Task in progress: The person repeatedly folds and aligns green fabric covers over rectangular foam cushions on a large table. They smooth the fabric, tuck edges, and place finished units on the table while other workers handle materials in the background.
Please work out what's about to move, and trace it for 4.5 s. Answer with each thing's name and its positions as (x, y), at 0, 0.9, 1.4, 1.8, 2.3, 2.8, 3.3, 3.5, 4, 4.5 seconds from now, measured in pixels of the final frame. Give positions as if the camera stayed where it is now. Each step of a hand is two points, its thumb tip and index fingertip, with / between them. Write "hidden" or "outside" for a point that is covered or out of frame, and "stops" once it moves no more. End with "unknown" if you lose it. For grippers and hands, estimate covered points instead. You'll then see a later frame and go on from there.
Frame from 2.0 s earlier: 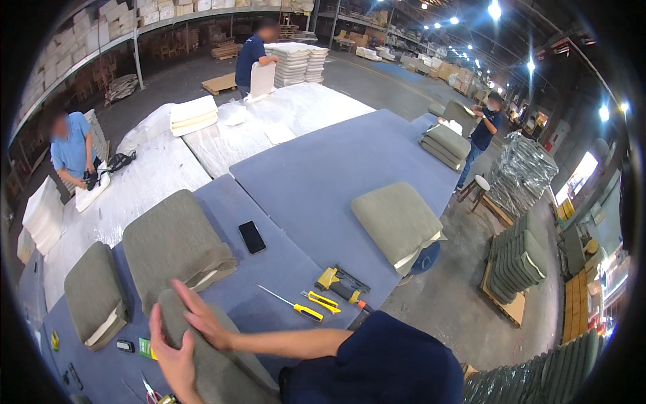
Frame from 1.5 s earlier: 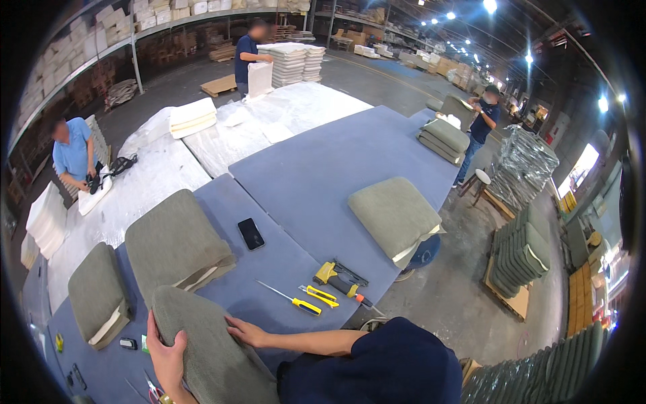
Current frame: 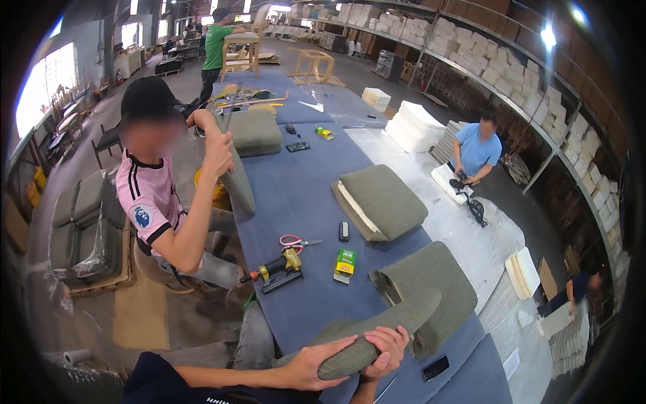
green fabric-covered cushion: (368, 333) (364, 341) (427, 368) (398, 363) (376, 364) (372, 348) (379, 333) (380, 325) (367, 314) (317, 353)
left hand: (347, 377)/(355, 339) (314, 380)/(324, 345) (413, 365)/(430, 337) (435, 289)/(428, 297) (412, 271)/(404, 284) (315, 261)/(319, 262) (382, 336)/(400, 313) (392, 323)/(406, 302) (388, 320)/(395, 306) (314, 378)/(324, 374)
right hand: (384, 351)/(368, 338) (349, 363)/(342, 346) (397, 357)/(442, 350) (369, 384)/(419, 376) outside (404, 387)/(425, 378) (406, 331)/(413, 322) (410, 310)/(414, 306) (413, 297)/(412, 306) (356, 326)/(359, 328)

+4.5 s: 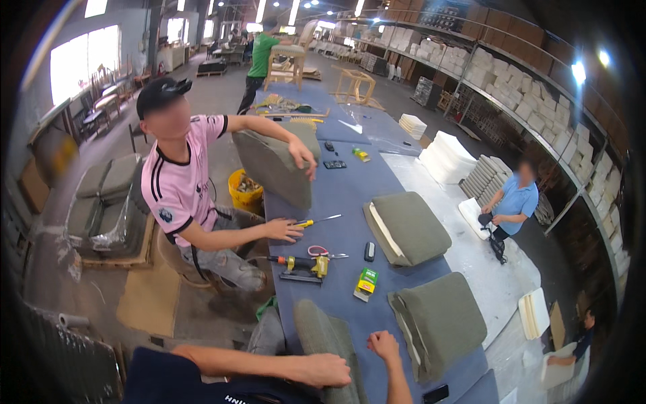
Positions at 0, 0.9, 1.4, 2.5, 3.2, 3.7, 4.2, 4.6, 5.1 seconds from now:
green fabric-covered cushion: (328, 359) (322, 355) (334, 356) (328, 341) (333, 348) (360, 361) (388, 361) (380, 371) (391, 377)
left hand: (321, 383)/(331, 380) (327, 380)/(331, 379) (337, 380)/(346, 377) (352, 383)/(367, 380) (358, 377)/(376, 371) (364, 381)/(381, 372) (396, 386)/(422, 376) (389, 397)/(395, 386) (400, 385)/(432, 377)
right hand: (366, 340)/(369, 343) (342, 352)/(345, 358) (351, 340)/(350, 353) (347, 343)/(345, 355) (342, 342)/(342, 350) (385, 366)/(379, 363) (399, 396)/(430, 397) (393, 397)/outside (428, 385)/(433, 389)

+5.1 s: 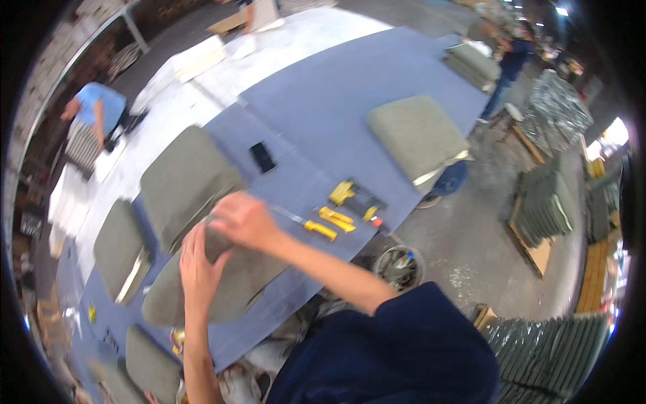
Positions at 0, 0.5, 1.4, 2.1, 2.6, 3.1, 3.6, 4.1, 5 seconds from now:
green fabric-covered cushion: (217, 278) (221, 275) (264, 312) (264, 311) (253, 303) (263, 311) (202, 298) (201, 299) (204, 306)
left hand: (229, 255)/(206, 226) (232, 238)/(212, 224) (285, 323)/(283, 300) (281, 315)/(282, 295) (284, 305)/(284, 281) (250, 356)/(218, 336) (193, 305)/(164, 285) (193, 316)/(169, 310) (209, 350)/(186, 353)
right hand: (216, 227)/(222, 214) (209, 214)/(218, 214) (270, 265)/(259, 255) (255, 277)/(262, 269) (252, 271)/(265, 270) (257, 266)/(270, 259) (182, 276)/(173, 265) (201, 300)/(175, 277) (203, 343)/(177, 337)

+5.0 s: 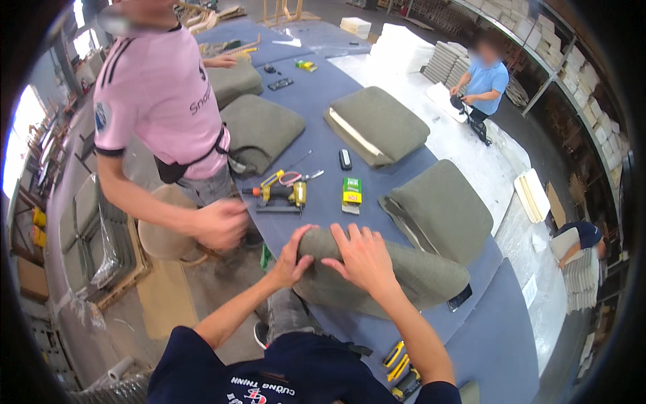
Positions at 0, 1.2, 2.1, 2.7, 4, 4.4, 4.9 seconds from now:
green fabric-covered cushion: (376, 275) (382, 276) (345, 328) (350, 305) (346, 307) (342, 306) (343, 300)
left hand: (313, 257)/(308, 225) (355, 268)/(348, 235) (314, 342)/(319, 333) (326, 310)/(341, 301) (317, 315)/(328, 307) (317, 316)/(332, 306) (324, 310)/(342, 294)
right hand: (328, 260)/(337, 229) (374, 246)/(382, 240) (340, 281)/(345, 273) (370, 279)/(372, 280) (365, 280)/(373, 279) (364, 279)/(370, 278) (354, 274)/(365, 280)

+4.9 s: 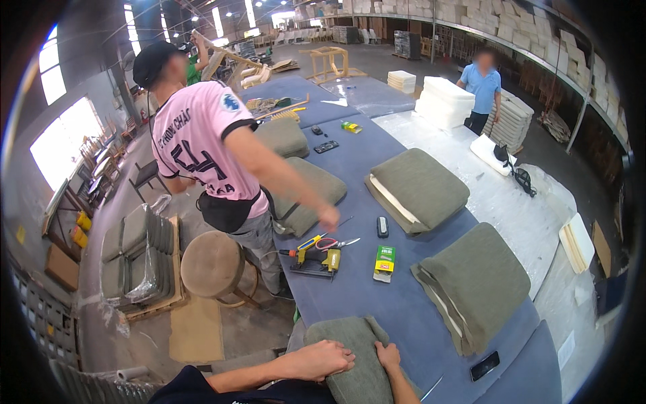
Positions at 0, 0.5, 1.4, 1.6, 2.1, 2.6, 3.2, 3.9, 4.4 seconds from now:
green fabric-covered cushion: (355, 366) (354, 357) (350, 367) (349, 368) (349, 368) (349, 371) (349, 370) (387, 362) (380, 362)
left hand: (327, 372)/(347, 361) (357, 370)/(381, 357) outside/(357, 396) outside/(358, 399) outside/(365, 400) outside/(360, 401) outside/(363, 402) (369, 387)/(394, 388) (361, 350)/(374, 355)
right hand: (377, 341)/(388, 348) (384, 339)/(384, 351) (384, 333)/(388, 343) (385, 333)/(389, 342) (385, 333)/(389, 343) (385, 333)/(388, 344) (385, 333)/(388, 344) (415, 333)/(419, 339) (387, 348)/(391, 336)

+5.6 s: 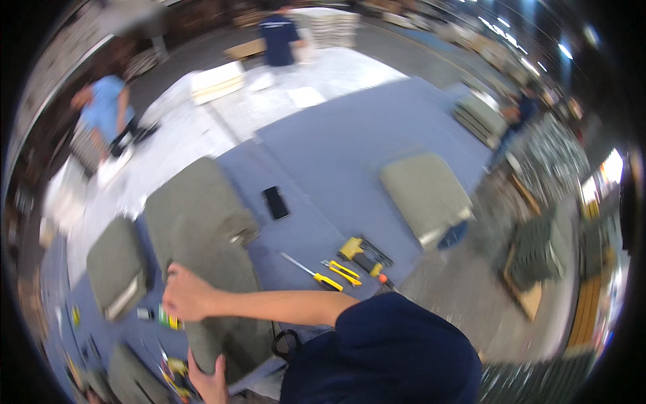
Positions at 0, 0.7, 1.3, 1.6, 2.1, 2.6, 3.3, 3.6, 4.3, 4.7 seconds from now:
green fabric-covered cushion: (220, 313) (211, 323) (211, 330) (213, 332) (212, 326) (197, 318) (199, 305) (200, 303) (202, 309) (217, 295)
left hand: (223, 357)/(194, 344) (216, 340)/(200, 338) (218, 334)/(189, 327) (222, 335)/(185, 325) (201, 310)/(179, 300) (202, 324)/(166, 311) (187, 275)/(178, 276) (180, 268)/(173, 270) (187, 281)/(153, 264) (186, 251)/(165, 247)
right hand: (170, 308)/(178, 305) (171, 314)/(180, 309) (175, 313)/(173, 311) (196, 315)/(181, 305) (174, 288)/(158, 266) (186, 305)/(175, 276) (168, 249)/(162, 226) (151, 243)/(162, 249) (201, 270)/(200, 247) (225, 253)/(225, 237)

